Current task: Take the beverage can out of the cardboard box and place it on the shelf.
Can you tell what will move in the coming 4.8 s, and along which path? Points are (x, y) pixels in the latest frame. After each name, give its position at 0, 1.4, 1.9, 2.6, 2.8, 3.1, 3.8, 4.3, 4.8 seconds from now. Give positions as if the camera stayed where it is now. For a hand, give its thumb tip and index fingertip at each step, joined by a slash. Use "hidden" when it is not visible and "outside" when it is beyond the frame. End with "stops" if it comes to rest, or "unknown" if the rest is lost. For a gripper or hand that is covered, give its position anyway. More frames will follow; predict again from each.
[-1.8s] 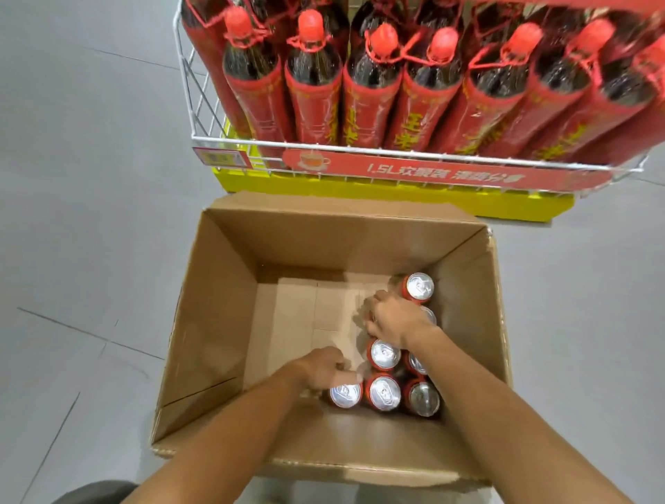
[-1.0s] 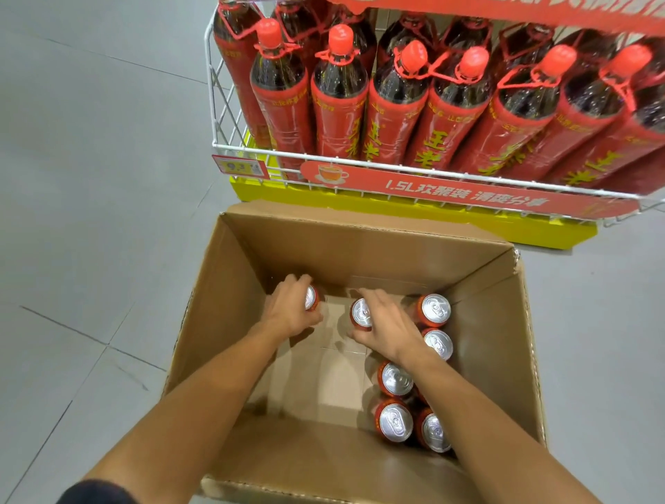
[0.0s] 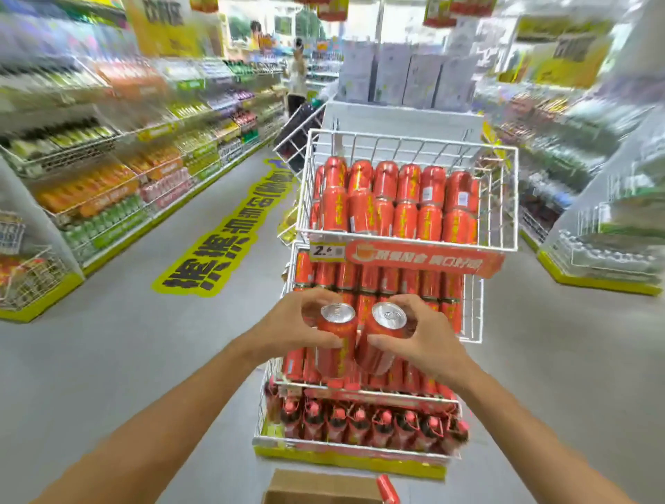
red beverage can: (335, 340) (389, 214) (389, 216) (388, 215) (390, 213) (392, 210) (388, 214) stops
red beverage can: (381, 338) (412, 219) stops
left hand: (336, 346)/(339, 309) (400, 193)/(387, 189) (399, 200)/(386, 195) (398, 199)/(386, 200) (398, 195)/(383, 198) (404, 192)/(385, 196) (402, 310)/(383, 299) (330, 489)/(317, 484) outside
right hand: (369, 341)/(386, 308) (412, 193)/(416, 193) (409, 194)/(419, 201) (407, 193)/(419, 208) (411, 189)/(423, 200) (412, 191)/(418, 192) (433, 301)/(442, 276) (358, 489)/(360, 462) outside

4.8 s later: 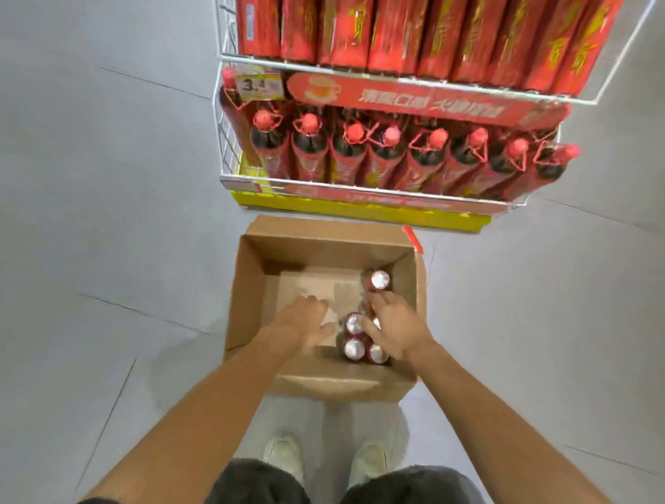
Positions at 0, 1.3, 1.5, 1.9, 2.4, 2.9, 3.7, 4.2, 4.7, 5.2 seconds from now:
red beverage can: (354, 324) (343, 299) (347, 300) (329, 297) (316, 290) (311, 283) hidden hidden hidden hidden
red beverage can: (378, 281) (345, 276) (348, 276) (345, 278) (335, 278) (343, 287) hidden hidden hidden hidden
left hand: (334, 323)/(320, 315) (338, 296)/(335, 292) (344, 295)/(343, 289) (324, 284)/(329, 286) (320, 304)/(317, 285) (315, 299)/(313, 276) unknown
right hand: (361, 316)/(368, 300) (342, 281)/(349, 269) (344, 283)/(350, 270) (341, 285)/(346, 270) (327, 286)/(336, 269) (334, 300)/(343, 274) unknown

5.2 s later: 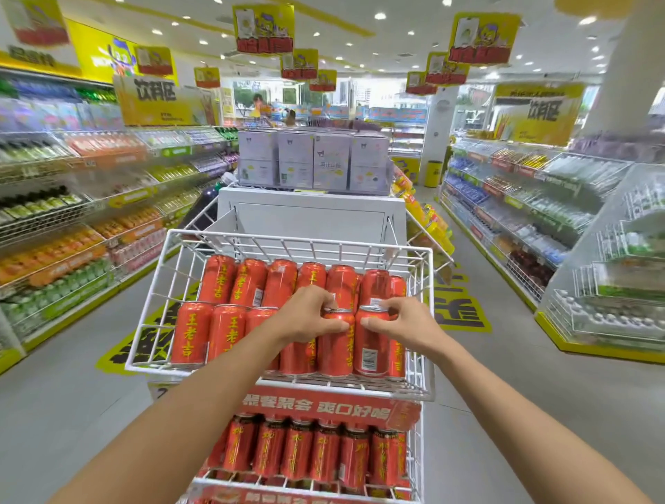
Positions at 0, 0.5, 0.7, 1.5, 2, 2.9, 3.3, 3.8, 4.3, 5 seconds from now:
red beverage can: (336, 344) (336, 348) (337, 348) (343, 350) (343, 349) (301, 348) stops
red beverage can: (372, 342) (371, 350) (372, 350) (377, 354) (377, 354) (353, 340) stops
left hand: (352, 326)/(327, 319) (348, 329)/(333, 325) (349, 329)/(336, 319) (361, 326)/(327, 329) (361, 327)/(328, 331) (285, 421)/(278, 388) outside outside outside outside
right hand: (362, 319)/(381, 324) (355, 326)/(388, 337) (357, 326)/(386, 339) (358, 329)/(380, 330) (361, 330)/(383, 334) (335, 402)/(365, 379) outside outside outside outside

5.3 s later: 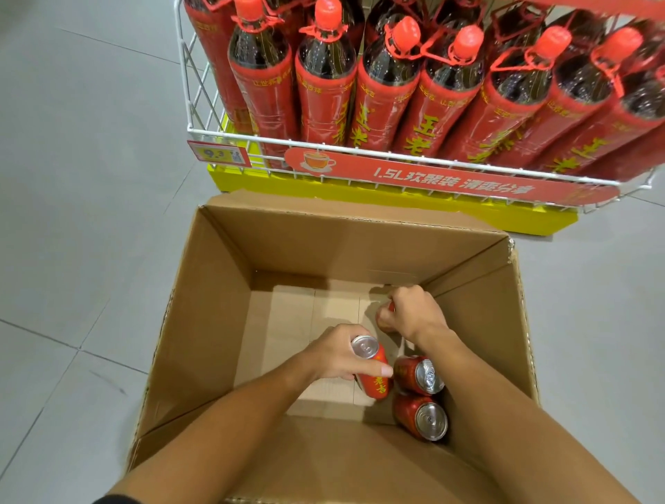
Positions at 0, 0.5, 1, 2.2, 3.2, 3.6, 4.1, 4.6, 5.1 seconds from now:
red beverage can: (370, 364) (305, 303) (299, 293) hidden hidden hidden hidden hidden hidden
red beverage can: (390, 314) (371, 311) (355, 303) hidden hidden hidden hidden hidden hidden
left hand: (388, 366)/(376, 351) (309, 321)/(314, 289) (315, 321)/(306, 278) unknown
right hand: (386, 310)/(398, 312) (357, 309)/(375, 310) (348, 321)/(356, 282) unknown

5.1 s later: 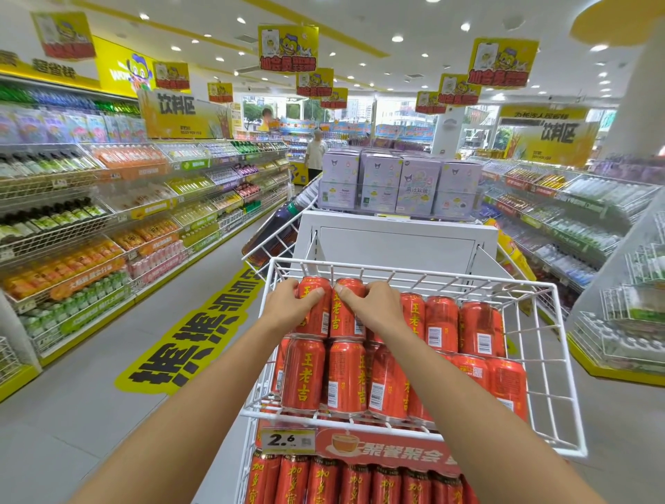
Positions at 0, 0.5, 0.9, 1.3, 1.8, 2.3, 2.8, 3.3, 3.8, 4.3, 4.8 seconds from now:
left hand: (327, 287)/(315, 291) (319, 306)/(309, 300) (323, 299)/(310, 296) (365, 366)/(336, 346) outside outside outside outside outside outside outside
right hand: (334, 281)/(355, 304) (338, 290)/(354, 305) (347, 294)/(364, 287) (390, 361)/(398, 325) outside outside outside outside outside outside outside

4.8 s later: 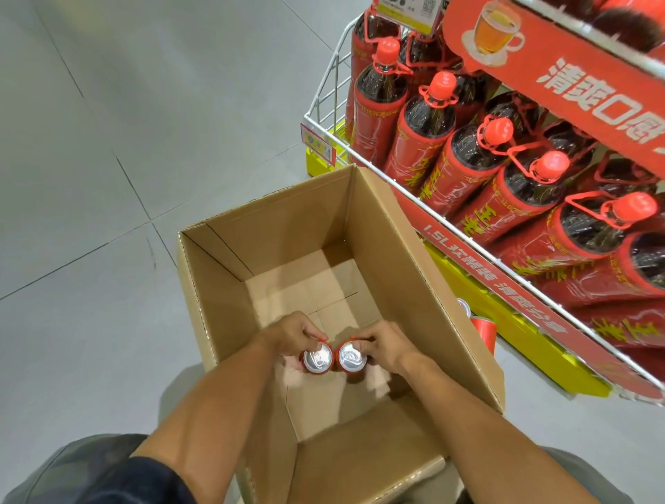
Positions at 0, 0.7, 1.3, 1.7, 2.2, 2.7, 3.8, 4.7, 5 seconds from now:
red beverage can: (316, 357) (317, 297) hidden hidden hidden hidden hidden hidden hidden
red beverage can: (351, 357) (350, 300) hidden hidden hidden hidden hidden hidden hidden
left hand: (314, 351)/(323, 344) (322, 321)/(319, 299) unknown
right hand: (356, 346)/(349, 341) (340, 316)/(349, 302) unknown

